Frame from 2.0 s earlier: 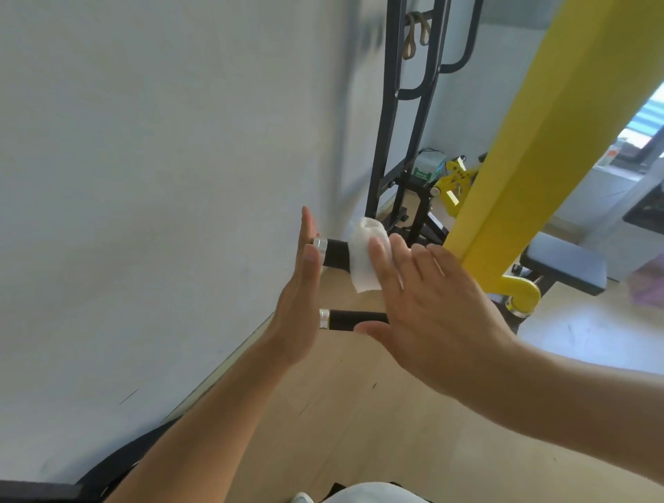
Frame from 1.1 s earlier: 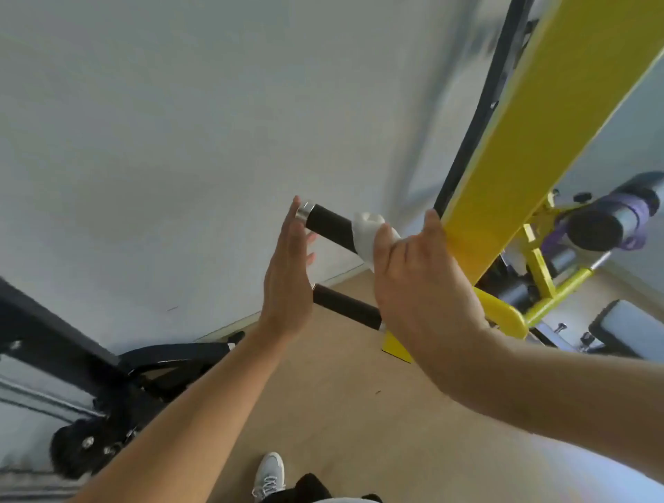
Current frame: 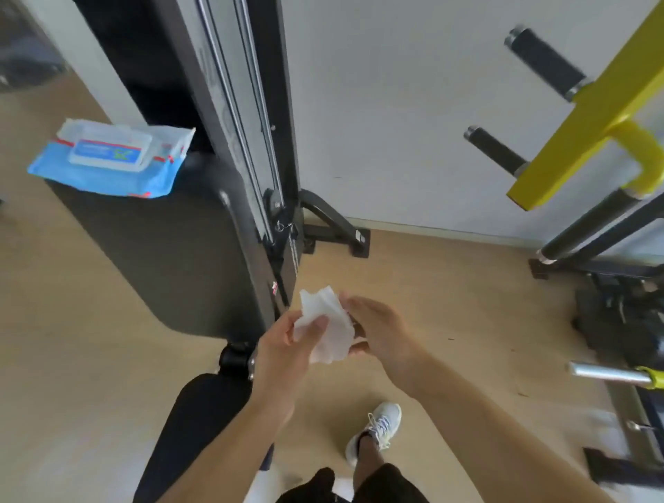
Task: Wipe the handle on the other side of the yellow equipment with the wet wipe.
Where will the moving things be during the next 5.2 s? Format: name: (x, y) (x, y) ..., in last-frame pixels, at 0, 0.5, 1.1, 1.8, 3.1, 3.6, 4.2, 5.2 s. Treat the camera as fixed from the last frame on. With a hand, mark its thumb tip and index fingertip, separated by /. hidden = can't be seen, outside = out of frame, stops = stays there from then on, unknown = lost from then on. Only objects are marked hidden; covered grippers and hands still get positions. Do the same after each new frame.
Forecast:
white wet wipe: (326, 325) (229, 478) outside outside outside outside outside outside
left hand: (326, 316)/(322, 319) (208, 502)/(215, 465) outside outside outside outside outside outside
right hand: (340, 295)/(328, 313) (261, 438)/(238, 454) outside outside outside outside outside outside

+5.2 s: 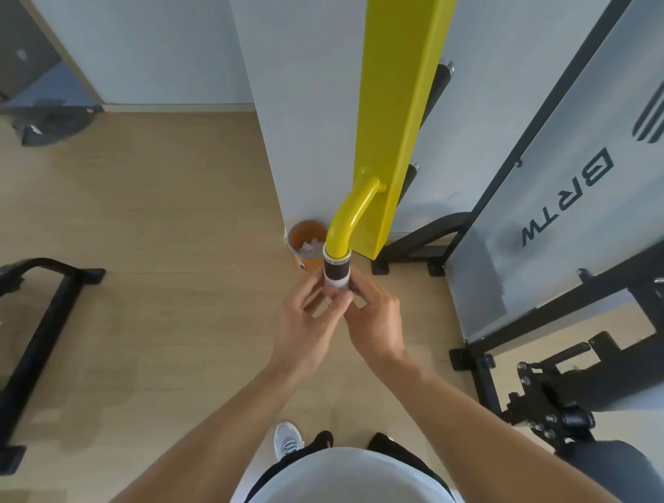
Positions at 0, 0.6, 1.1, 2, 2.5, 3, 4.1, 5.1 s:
white wet wipe: (336, 283) (339, 300) (337, 283) (334, 258) (331, 256) (337, 263) (332, 300) (322, 268)
left hand: (344, 297)/(341, 274) (358, 298)/(349, 278) (356, 291)/(347, 265) (377, 318)/(328, 259) (368, 307)/(326, 247) (361, 307)/(326, 245) (357, 324)/(342, 293) (359, 311)/(305, 265)
right hand: (332, 291)/(336, 269) (340, 300)/(335, 278) (342, 286)/(334, 269) (336, 263)/(332, 247) (332, 267)/(324, 249) (333, 271)/(325, 258) (331, 304)/(327, 298) (310, 264)/(324, 269)

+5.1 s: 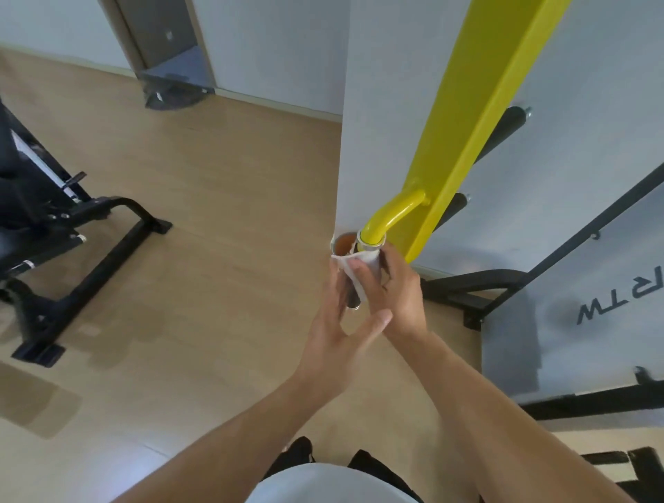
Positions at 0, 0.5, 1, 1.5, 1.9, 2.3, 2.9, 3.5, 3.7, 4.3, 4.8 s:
white wet wipe: (361, 265) (364, 286) (367, 325) (372, 352) (311, 310) (294, 239) (381, 194) (462, 181) (475, 202) (465, 199) (463, 201)
left hand: (384, 314)/(346, 259) (337, 324)/(306, 291) (375, 333)/(349, 305) (357, 332)/(332, 302) (307, 282)/(306, 273) (294, 224)/(297, 232) (391, 180)/(389, 191) (502, 198)/(503, 188) (502, 216)/(512, 213) (479, 199)/(479, 211) (471, 190)/(480, 200)
right hand: (352, 259)/(363, 267) (363, 261)/(372, 264) (357, 296)/(375, 316) (354, 340)/(361, 344) (310, 290)/(300, 301) (314, 227)/(305, 226) (397, 192)/(417, 176) (448, 173)/(479, 161) (465, 192)/(487, 194) (454, 180)/(471, 202) (457, 198)/(467, 207)

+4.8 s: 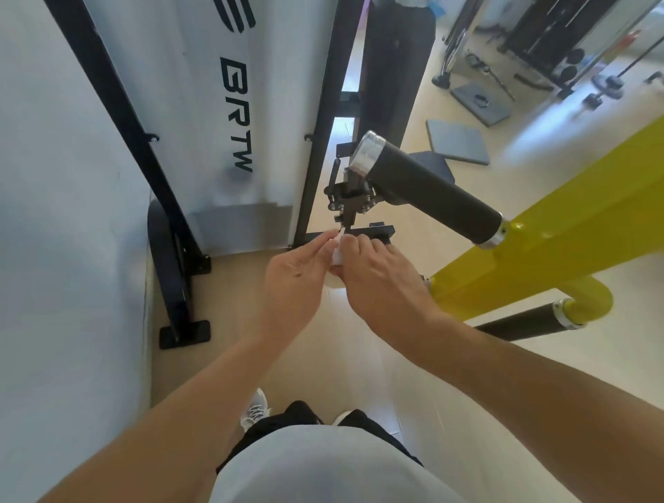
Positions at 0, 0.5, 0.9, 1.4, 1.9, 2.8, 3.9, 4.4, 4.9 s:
white wet wipe: (338, 252) (333, 258) (330, 260) (338, 253) (348, 247) (346, 255) (400, 270) (386, 280) (400, 171)
left hand: (333, 243)/(343, 229) (329, 246)/(344, 235) (329, 248)/(340, 235) (331, 245)/(338, 234) (332, 234)/(342, 220) (335, 240)/(343, 225) (342, 238)/(349, 231) (336, 238)/(340, 225) (368, 150)/(389, 130)
right hand: (342, 260)/(343, 246) (348, 264)/(350, 252) (338, 257)/(344, 253) (353, 263)/(360, 248) (366, 260)/(370, 244) (337, 281)/(356, 243) (416, 281)/(422, 262) (398, 295)/(406, 274) (407, 198)/(396, 179)

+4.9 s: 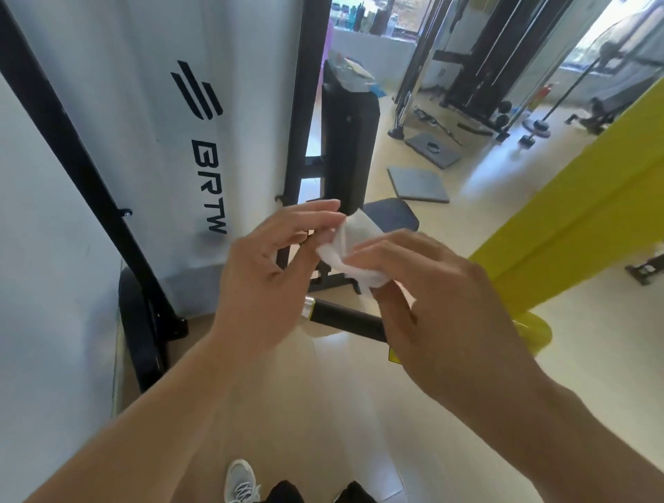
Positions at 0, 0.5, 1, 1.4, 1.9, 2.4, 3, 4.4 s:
white wet wipe: (354, 250) (387, 303) (374, 373) (375, 268) (351, 240) (345, 239) (379, 264) (335, 266)
left hand: (325, 233)/(341, 216) (376, 288)/(357, 273) (351, 351)/(349, 337) (352, 221)/(341, 219) (310, 209)/(326, 195) (321, 220)/(334, 204) (324, 229)/(333, 215) (310, 248)/(321, 229)
right hand: (361, 274)/(351, 258) (411, 256)/(391, 259) (398, 354)/(392, 307) (422, 270)/(393, 247) (350, 260)/(376, 224) (358, 269)/(376, 241) (372, 277)/(387, 246) (323, 299)/(357, 259)

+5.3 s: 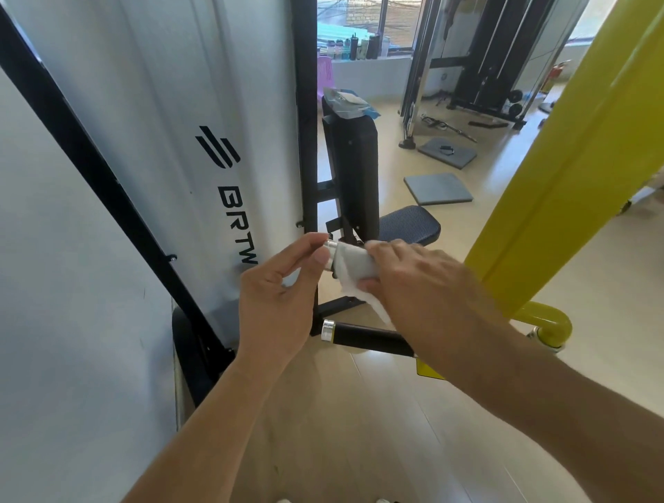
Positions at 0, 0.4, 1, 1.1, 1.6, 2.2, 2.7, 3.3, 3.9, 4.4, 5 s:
white wet wipe: (356, 270) (335, 257) (358, 271) (379, 277) (404, 271) (354, 255) (372, 264) (374, 254) (357, 267) (347, 250) (405, 269)
left hand: (325, 248)/(326, 231) (328, 243)/(332, 226) (330, 247)/(334, 231) (329, 244)/(330, 228) (329, 242)/(326, 224) (327, 241)/(327, 225) (347, 240)/(336, 216) (334, 249)/(333, 222) (325, 243)/(330, 225) (325, 241)/(332, 227) (329, 246)/(335, 230)
right hand: (359, 290)/(366, 250) (343, 275)/(354, 248) (347, 317)/(373, 254) (350, 315)/(383, 248) (405, 283)/(432, 271) (369, 263)/(405, 256) (404, 282)/(429, 250) (383, 265)/(372, 232) (341, 279)/(347, 245) (347, 259)/(359, 236) (407, 272)/(422, 253)

